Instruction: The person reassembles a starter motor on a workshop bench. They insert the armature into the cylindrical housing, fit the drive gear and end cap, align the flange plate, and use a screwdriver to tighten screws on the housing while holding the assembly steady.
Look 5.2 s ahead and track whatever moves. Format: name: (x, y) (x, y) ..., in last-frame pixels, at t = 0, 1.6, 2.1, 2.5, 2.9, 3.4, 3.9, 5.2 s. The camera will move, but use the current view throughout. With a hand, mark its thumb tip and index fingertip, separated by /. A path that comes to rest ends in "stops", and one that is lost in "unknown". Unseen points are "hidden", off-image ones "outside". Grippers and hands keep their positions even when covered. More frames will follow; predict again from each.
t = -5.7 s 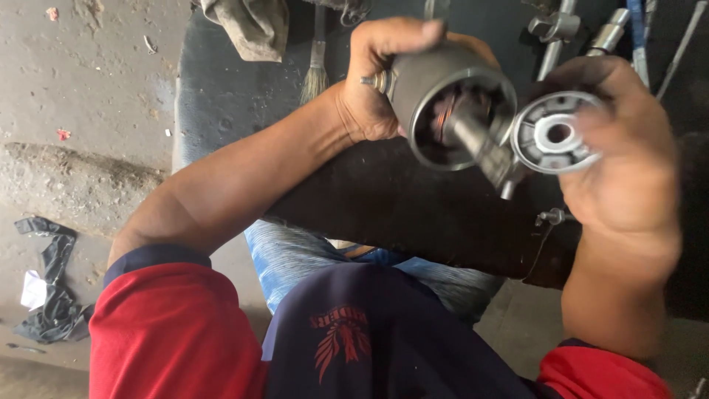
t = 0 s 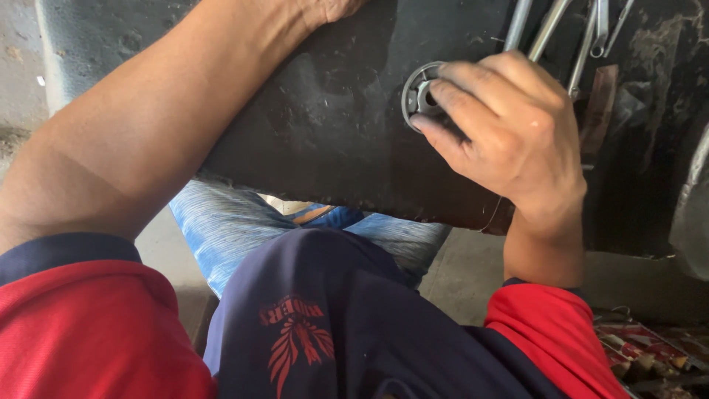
grey cylindrical starter motor housing: hidden hidden hidden outside outside outside outside (455, 36)
round aluminium end cap: (433, 98) (436, 110) (437, 107) (521, 74) (563, 57) (557, 52) (591, 47) (511, 69)
right hand: (424, 112)/(434, 83) (439, 123)/(435, 97) (441, 123)/(463, 50) (488, 95)/(483, 51) (623, 36)/(528, 25) (646, 28)/(537, 8) (648, 84)/outside (457, 115)/(524, 12)

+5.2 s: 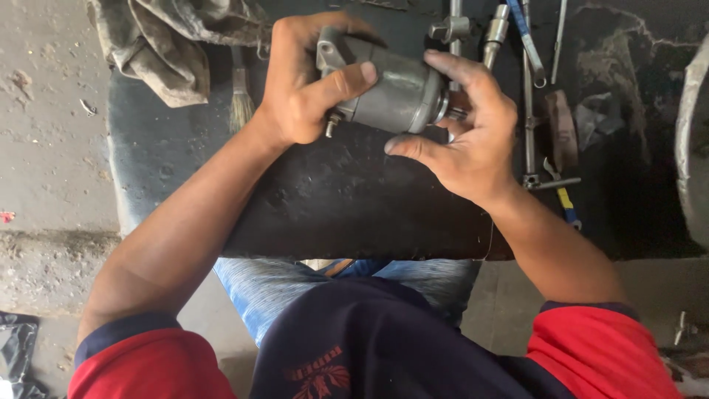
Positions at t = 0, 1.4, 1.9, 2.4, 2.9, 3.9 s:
grey cylindrical starter motor housing: (379, 89) (398, 67) (393, 81) (382, 85) (381, 59) (393, 61)
round aluminium end cap: (434, 102) (458, 77) (409, 112) (386, 112) (371, 87) (403, 95)
left hand: (361, 74)/(374, 40) (402, 121)/(397, 25) (385, 153)/(394, 32) (361, 142)/(385, 42) (345, 121)/(382, 25) (376, 132)/(396, 20)
right hand: (400, 148)/(435, 55) (418, 120)/(521, 8) (392, 131)/(443, 71) (600, 116)/outside (697, 170)/(708, 161) (703, 116)/(700, 102)

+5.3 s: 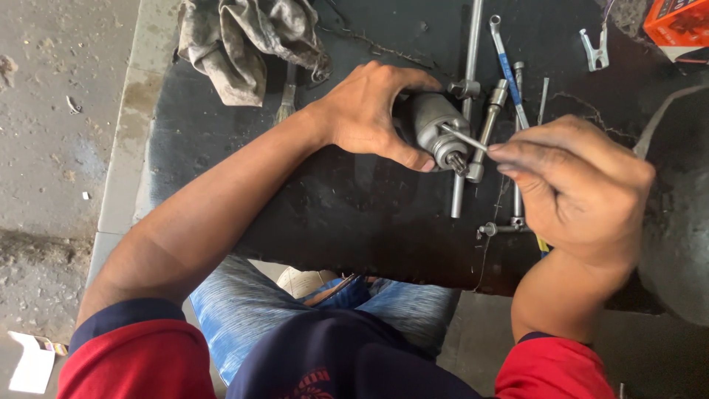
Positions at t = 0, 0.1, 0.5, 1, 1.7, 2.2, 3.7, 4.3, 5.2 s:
grey cylindrical starter motor housing: (432, 114) (431, 112) (433, 110) (432, 110) (432, 111) (433, 113) (428, 126) (421, 134) (426, 132)
long steel through-bolt: (470, 141) (468, 139) (465, 135) (462, 138) (457, 136) (461, 143) hidden (459, 139) (442, 141)
left hand: (421, 168)/(429, 85) (420, 167)/(429, 84) (422, 165)/(430, 85) (421, 165)/(429, 85) (422, 165)/(428, 83) (423, 166)/(429, 84) (434, 181)/(461, 94) (427, 173)/(455, 109) (433, 175)/(447, 107)
right hand: (497, 155)/(501, 145) (493, 153)/(497, 142) (481, 138)/(484, 135) (470, 147)/(485, 145) (470, 145)/(473, 146) (462, 151)/(482, 142) (460, 152)/(456, 129) (476, 141)/(472, 122) (458, 151)/(455, 145)

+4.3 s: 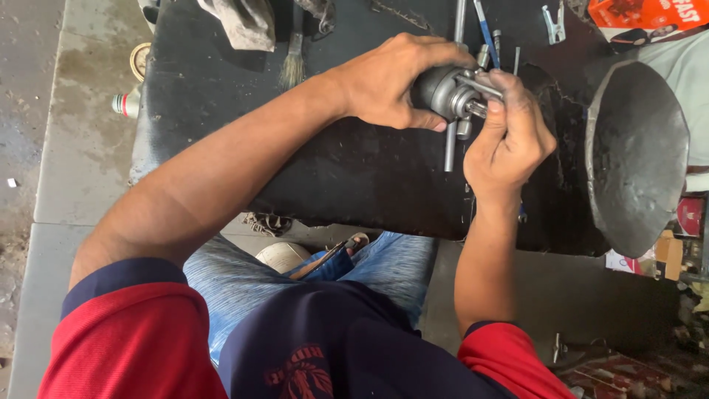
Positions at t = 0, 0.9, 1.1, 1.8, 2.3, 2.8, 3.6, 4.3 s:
grey cylindrical starter motor housing: (435, 88) (440, 87) (438, 88) (435, 90) (433, 96) (430, 93) (429, 99) (439, 105)
round aluminium end cap: (459, 95) (457, 95) (454, 96) (448, 95) (446, 104) (445, 102) (440, 110) (451, 82)
long steel through-bolt: (481, 88) (464, 90) (464, 87) (530, 111) (521, 122) (513, 118) (528, 127) (519, 110)
left hand: (438, 129)/(472, 63) (442, 132)/(465, 60) (442, 133)/(465, 64) (429, 132)/(464, 64) (433, 139)/(463, 76) (437, 139)/(457, 72) (431, 149)/(458, 82) (441, 131)/(457, 63)
right hand: (497, 90)/(496, 69) (479, 100)/(478, 92) (481, 94)/(477, 98) (550, 121)/(602, 110) (542, 118)/(530, 106) (537, 120)/(525, 110) (548, 129)/(578, 116) (542, 99)/(555, 85)

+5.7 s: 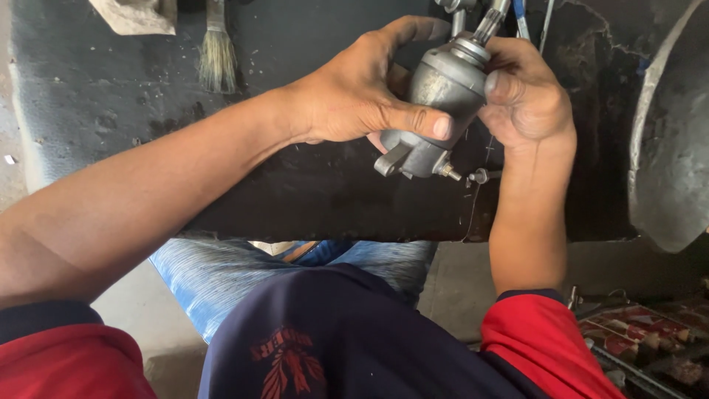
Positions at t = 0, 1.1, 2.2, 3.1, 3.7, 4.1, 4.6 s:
grey cylindrical starter motor housing: (434, 116) (425, 112) (421, 123) (414, 108) (380, 94) (406, 84) (418, 91)
round aluminium end cap: (461, 64) (442, 111) (441, 123) (426, 113) (368, 87) (410, 82) (414, 86)
long steel through-bolt: hidden (584, 42) (455, 126) (377, 88) (341, 71) (377, 69) (386, 71)
left hand: (445, 132)/(436, 24) (415, 168)/(461, 83) (405, 175)/(459, 92) (399, 165)/(448, 81) (354, 138)/(396, 68) (388, 137)/(428, 52) (392, 141)/(435, 65)
right hand: (499, 84)/(463, 68) (614, 26)/outside (472, 134)/(514, 126) (519, 149)/(599, 121) (659, 173)/(661, 160) (660, 123)/(671, 114) outside

